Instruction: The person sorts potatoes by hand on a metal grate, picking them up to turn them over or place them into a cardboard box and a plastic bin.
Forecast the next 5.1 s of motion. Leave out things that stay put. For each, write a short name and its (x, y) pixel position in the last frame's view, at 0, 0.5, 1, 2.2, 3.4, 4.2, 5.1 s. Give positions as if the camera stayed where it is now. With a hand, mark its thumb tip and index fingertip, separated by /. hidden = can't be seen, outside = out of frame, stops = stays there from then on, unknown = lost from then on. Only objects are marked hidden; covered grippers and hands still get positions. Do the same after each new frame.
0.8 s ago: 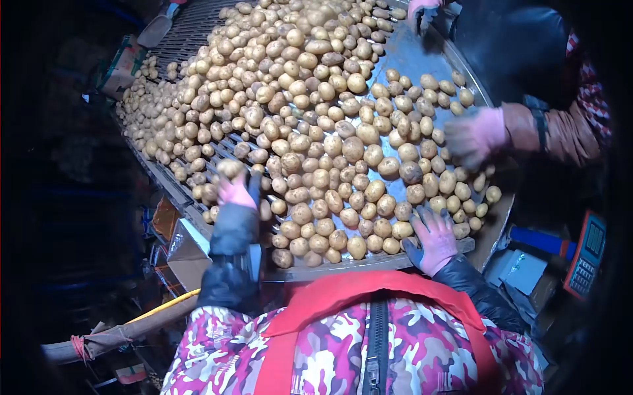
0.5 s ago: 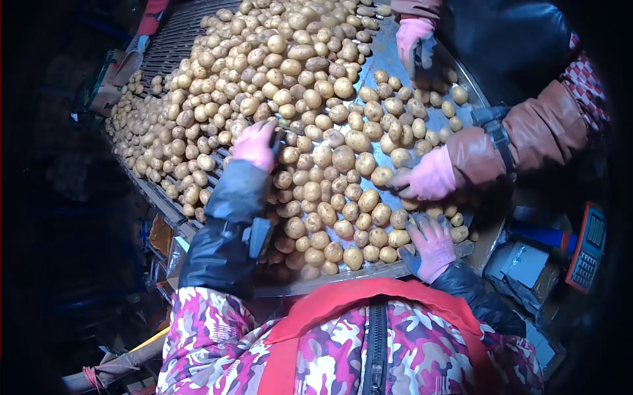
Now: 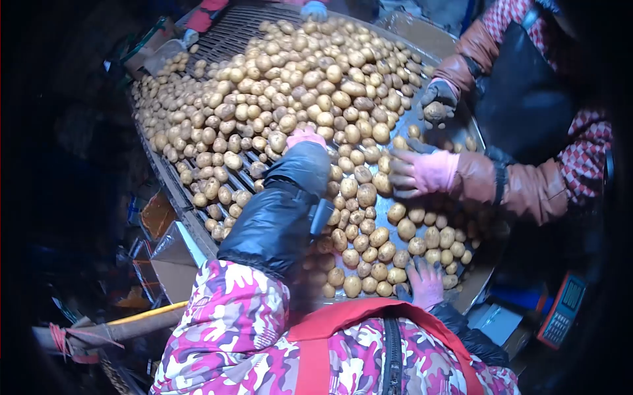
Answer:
large round potato: (276, 154) (297, 134) (280, 134) (304, 282) (277, 298) (131, 312) hidden
left hand: (314, 149)/(311, 142) (299, 139)/(291, 129) (278, 130)/(275, 133) (262, 323)/(281, 306) (254, 297)/(274, 286) (165, 318)/(169, 312) (267, 265)/(250, 247)
right hand: (400, 289)/(409, 265) (398, 290)/(407, 265) (399, 288)/(408, 265) (302, 288)/(295, 267) (300, 292)/(292, 271) (364, 280)/(358, 260) (315, 195)/(307, 172)

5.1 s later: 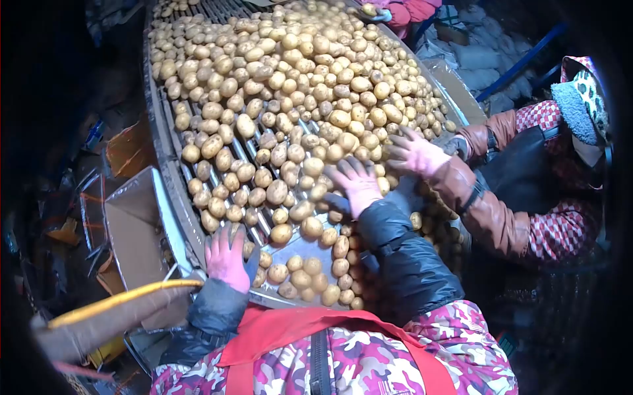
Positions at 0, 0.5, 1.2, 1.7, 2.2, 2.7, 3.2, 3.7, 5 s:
oblong yellow potato: hidden hidden hidden hidden hidden (343, 137) (370, 116) (115, 95) hidden
right hand: (328, 196)/(329, 171) (317, 123)/(321, 100) (363, 192)/(378, 171) (310, 277)/(309, 246) (352, 132)/(351, 125) (350, 125)/(349, 128) (362, 117)/(367, 107) (165, 148)/(158, 118) (192, 90)/(203, 85)

